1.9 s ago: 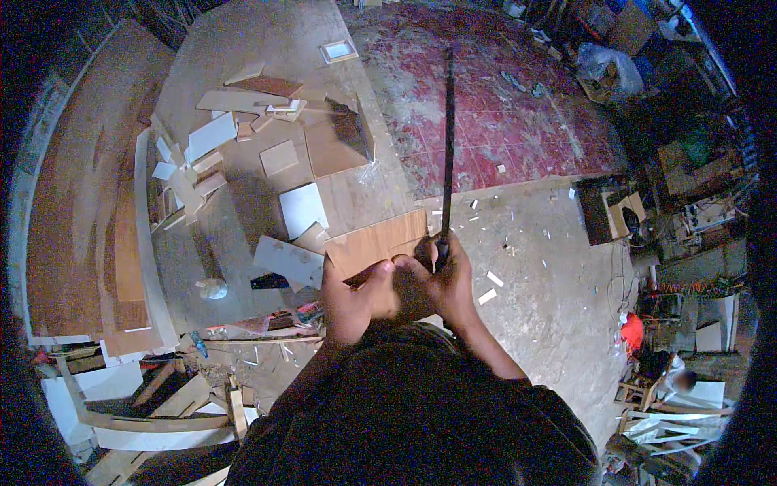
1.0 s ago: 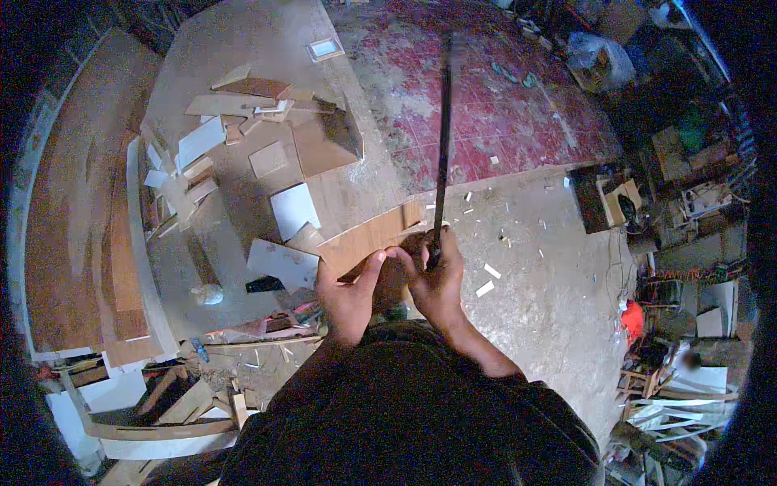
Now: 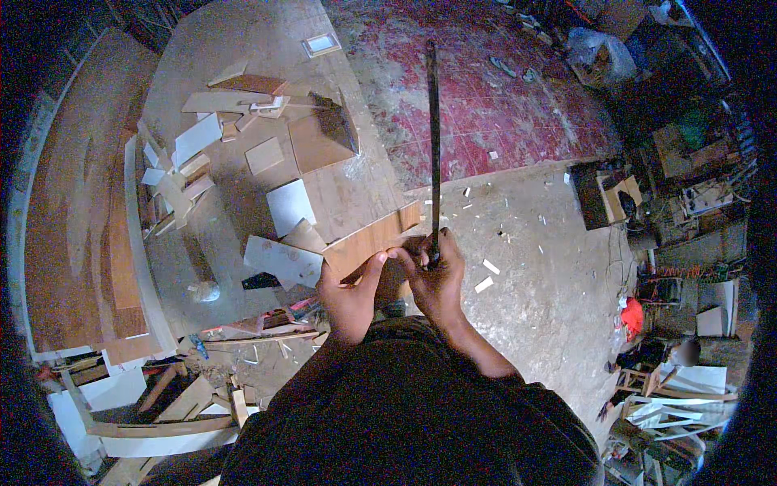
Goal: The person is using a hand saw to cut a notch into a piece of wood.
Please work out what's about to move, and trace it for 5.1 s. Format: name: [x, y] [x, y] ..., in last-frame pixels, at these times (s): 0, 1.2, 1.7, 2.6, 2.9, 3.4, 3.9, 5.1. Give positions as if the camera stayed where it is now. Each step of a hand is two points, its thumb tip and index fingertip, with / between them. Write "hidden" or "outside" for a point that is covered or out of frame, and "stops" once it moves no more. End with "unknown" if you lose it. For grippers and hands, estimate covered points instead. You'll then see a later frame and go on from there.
notched wooden board: [376, 253] [377, 250] [391, 262] [357, 259] [380, 255] [401, 240] [393, 247] [383, 252]
thin dark hand saw: [435, 158] [487, 195] [476, 177] [455, 190] [451, 220] [437, 224] [416, 221] [397, 233]
left hand: [382, 256]/[356, 242] [360, 233]/[351, 220] [372, 235]/[363, 224] [337, 235]/[324, 228] [362, 230]/[350, 227] [390, 224]/[376, 211] [395, 247]/[386, 238] [382, 245]/[374, 242]
right hand: [399, 250]/[423, 255] [465, 236]/[475, 245] [481, 255]/[478, 256] [467, 236]/[455, 237] [457, 261]/[451, 255] [463, 263]/[448, 252] [438, 265]/[424, 250] [424, 284]/[409, 268]

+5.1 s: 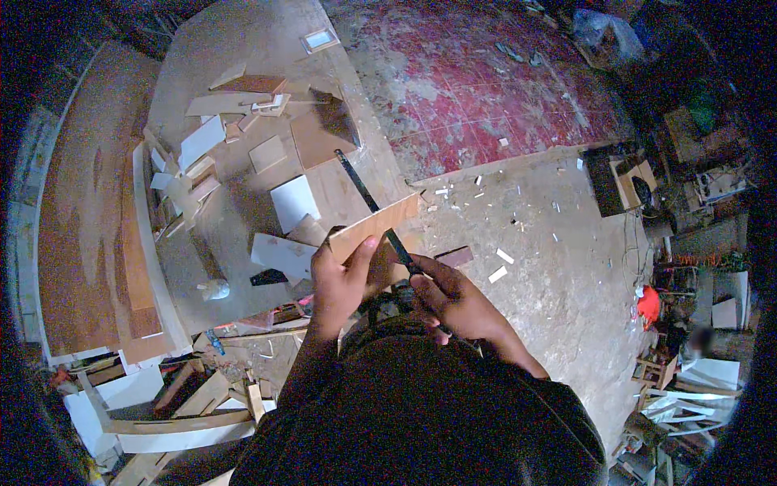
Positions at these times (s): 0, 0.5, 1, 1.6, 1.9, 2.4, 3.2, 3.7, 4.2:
notched wooden board: [375, 247] [370, 254] [361, 269] [361, 277] [356, 281] [365, 273] [376, 284] [425, 278] [434, 278]
thin dark hand saw: [386, 227] [373, 247] [354, 268] [349, 292] [327, 294] [361, 291] [354, 281] [444, 255] [477, 292]
left hand: [373, 239]/[366, 237] [365, 242]/[357, 238] [364, 250]/[357, 245] [358, 254]/[348, 242] [350, 253]/[341, 239] [356, 280]/[346, 261] [361, 260]/[356, 227] [408, 249]/[387, 222] [418, 259]/[397, 226]
right hand: [413, 279]/[401, 262] [399, 283]/[392, 264] [413, 279]/[397, 272] [420, 276]/[401, 278] [416, 278]/[401, 282] [414, 277]/[402, 279] [442, 290]/[436, 286] [463, 269]/[456, 265] [475, 272]/[472, 271]

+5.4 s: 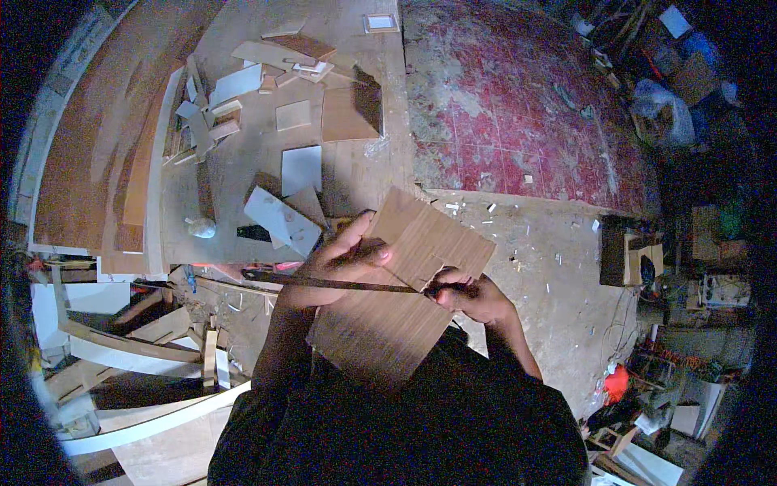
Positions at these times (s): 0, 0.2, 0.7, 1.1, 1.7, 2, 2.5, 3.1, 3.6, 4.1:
notched wooden board: [398, 284] [395, 281] [276, 233] [294, 239] [356, 241] [363, 244] [361, 247] [363, 254] [361, 260] [362, 276]
thin dark hand saw: [358, 286] [379, 256] [396, 212] [348, 161] stops
left hand: [387, 255]/[388, 226] [375, 252]/[375, 214] [251, 227]/[243, 217] [260, 223]/[257, 213] [330, 215]/[332, 195] [341, 220]/[341, 201] [351, 219]/[357, 210] [348, 229]/[361, 218] [352, 239]/[359, 226] [352, 254]/[363, 239]
right hand: [436, 296]/[430, 299] [438, 288]/[432, 292] [413, 232]/[409, 235] [380, 209]/[390, 196] [373, 231]/[362, 213] [368, 233]/[362, 205] [375, 230]/[365, 201] [380, 254]/[364, 213] [364, 283]/[359, 232] [367, 299]/[358, 241]

